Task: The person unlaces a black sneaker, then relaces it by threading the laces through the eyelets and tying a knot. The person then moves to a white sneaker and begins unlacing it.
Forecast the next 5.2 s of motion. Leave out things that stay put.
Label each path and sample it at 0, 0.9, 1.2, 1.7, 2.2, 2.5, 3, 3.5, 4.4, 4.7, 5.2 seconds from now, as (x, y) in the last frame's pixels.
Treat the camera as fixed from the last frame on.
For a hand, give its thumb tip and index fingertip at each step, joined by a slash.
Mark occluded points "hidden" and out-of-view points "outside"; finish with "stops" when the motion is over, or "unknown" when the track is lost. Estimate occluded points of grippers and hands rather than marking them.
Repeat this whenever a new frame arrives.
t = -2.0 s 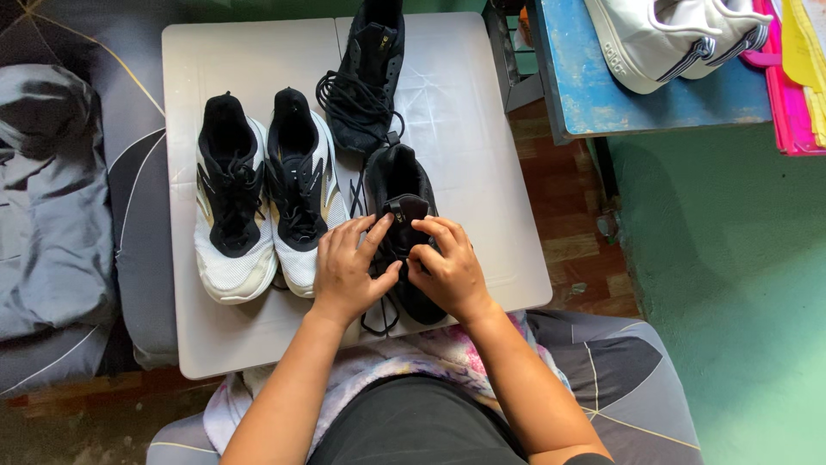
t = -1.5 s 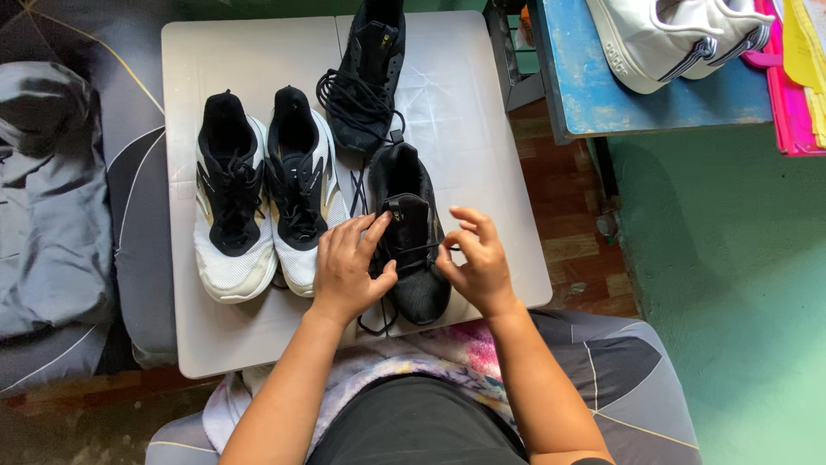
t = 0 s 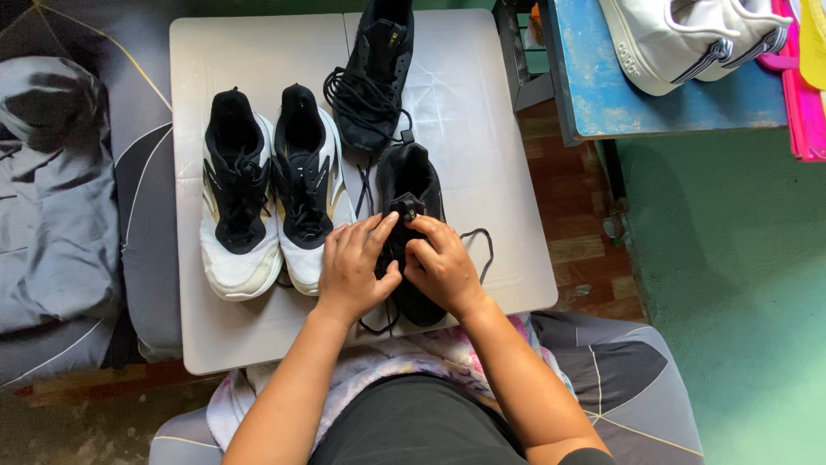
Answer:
black shoelace: (400, 260) (405, 255) (395, 258) (397, 257) (399, 256) (402, 256) (419, 249) (415, 259) (415, 263) (417, 261) (425, 260)
left hand: (394, 264)/(393, 213) (388, 260)/(390, 211) (387, 260)/(389, 211) (389, 259)/(386, 211) (387, 257)/(383, 225) (386, 256)/(383, 230) (387, 257)/(381, 224) (406, 270)/(404, 258) (412, 267)/(406, 260) (406, 261)/(402, 254) (415, 266)/(416, 245)
right hand: (410, 254)/(411, 248) (422, 259)/(424, 251) (402, 259)/(396, 247) (400, 261)/(404, 253) (407, 264)/(412, 255) (414, 263)/(417, 254) (435, 245)/(439, 238) (430, 253)/(434, 239) (421, 271)/(423, 247) (433, 268)/(434, 246) (436, 269)/(436, 245)

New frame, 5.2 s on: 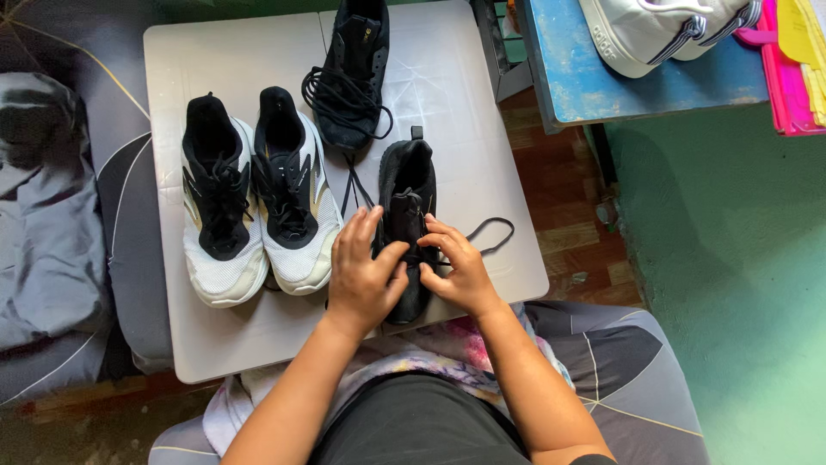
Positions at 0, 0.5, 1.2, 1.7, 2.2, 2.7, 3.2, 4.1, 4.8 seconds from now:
black shoelace: (410, 258) (411, 260) (391, 254) (413, 259) (416, 259) (397, 260) (393, 255) (415, 259) (388, 251)
left hand: (401, 265)/(401, 244) (407, 268)/(405, 259) (374, 255)/(369, 242) (414, 264)/(414, 249) (415, 268)/(409, 263) (388, 257)/(380, 253) (381, 252)/(373, 245) (415, 266)/(411, 262) (371, 245)/(367, 237)

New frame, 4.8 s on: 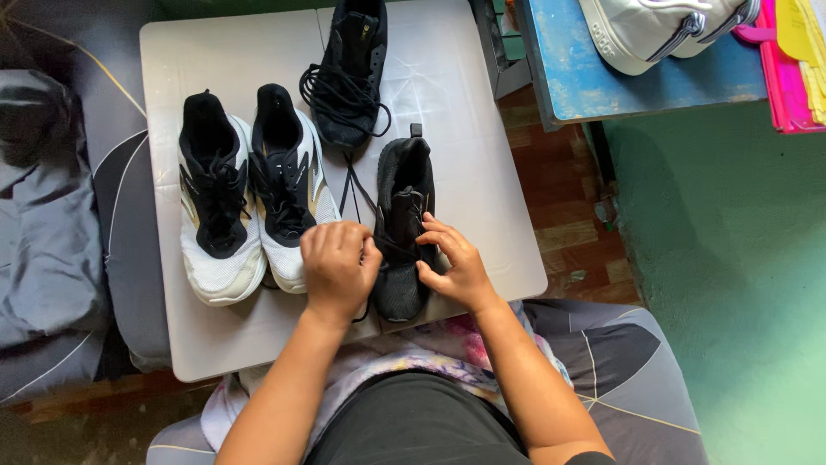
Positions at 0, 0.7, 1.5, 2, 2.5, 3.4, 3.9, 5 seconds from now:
black shoelace: (387, 248) (411, 256) (408, 256) (386, 251) (371, 248) (322, 269) (384, 258) (320, 252)
left hand: (370, 242)/(366, 234) (407, 263)/(409, 246) (404, 261)/(399, 255) (373, 247)/(368, 242) (355, 240)/(350, 234) (409, 266)/(401, 262) (379, 257)/(371, 251) (404, 268)/(402, 248)

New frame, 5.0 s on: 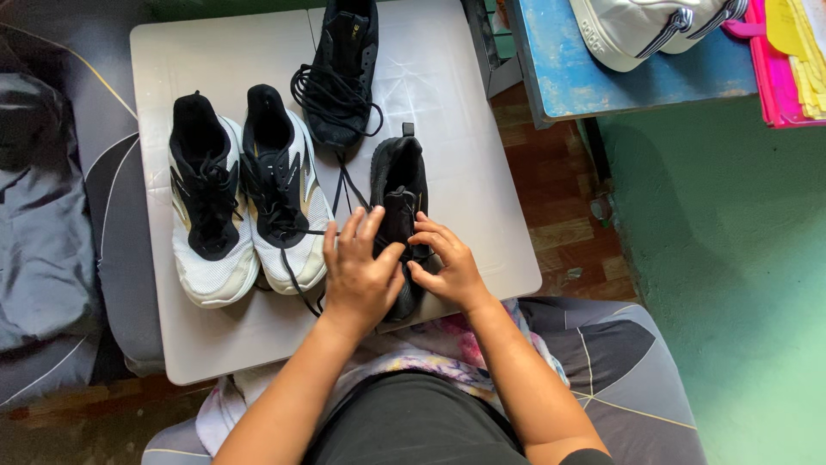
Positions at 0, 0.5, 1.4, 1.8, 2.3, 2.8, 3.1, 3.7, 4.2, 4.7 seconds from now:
black shoelace: (315, 252) (321, 252) (384, 253) (366, 241) (357, 254) (358, 255) (365, 257) (382, 264) (404, 260) (387, 265)
left hand: (399, 267)/(397, 247) (406, 264)/(403, 255) (377, 256)/(375, 249) (357, 246)/(353, 236) (339, 242)/(341, 233) (373, 250)/(355, 244) stops
right hand: (411, 264)/(413, 241) (412, 265)/(412, 241) (418, 262)/(414, 241) (415, 263)/(413, 241) (405, 266)/(407, 245) (378, 276)/(387, 264) (379, 273)/(385, 265) (399, 263)/(405, 258) (441, 250)/(446, 249) (400, 265)/(399, 246)

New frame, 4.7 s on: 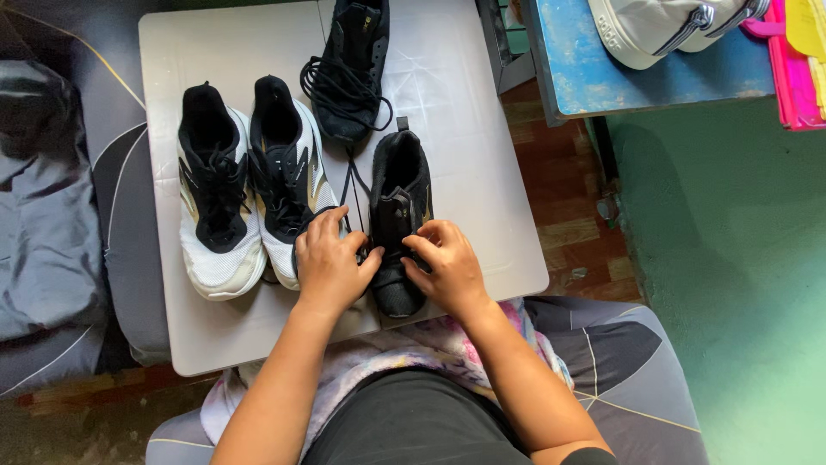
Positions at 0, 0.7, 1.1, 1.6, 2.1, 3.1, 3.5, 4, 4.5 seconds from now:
black shoelace: (394, 261) (411, 253) (418, 250) (388, 260) (387, 257) (417, 248) (412, 248) (388, 256) (400, 256)
right hand: (406, 261)/(406, 242) (436, 244)/(443, 243) (458, 238)/(466, 235) (402, 263)/(401, 245) (398, 259)/(399, 250) (458, 238)/(462, 235) (446, 242)/(452, 230) (392, 260)/(393, 247) (412, 253)/(417, 249)

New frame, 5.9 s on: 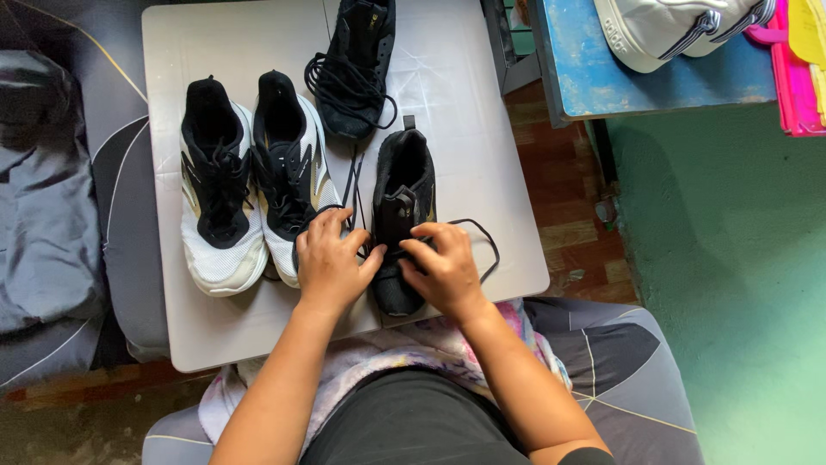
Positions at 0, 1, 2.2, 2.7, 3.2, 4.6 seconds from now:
left hand: (380, 250)/(365, 241) (380, 250)/(365, 240) (384, 255)/(369, 203) (382, 261)/(383, 220) stops
right hand: (406, 262)/(405, 244) (417, 259)/(425, 253) (413, 260)/(413, 245) (393, 261)/(396, 250) (409, 268)/(417, 264) (391, 262)/(392, 248)

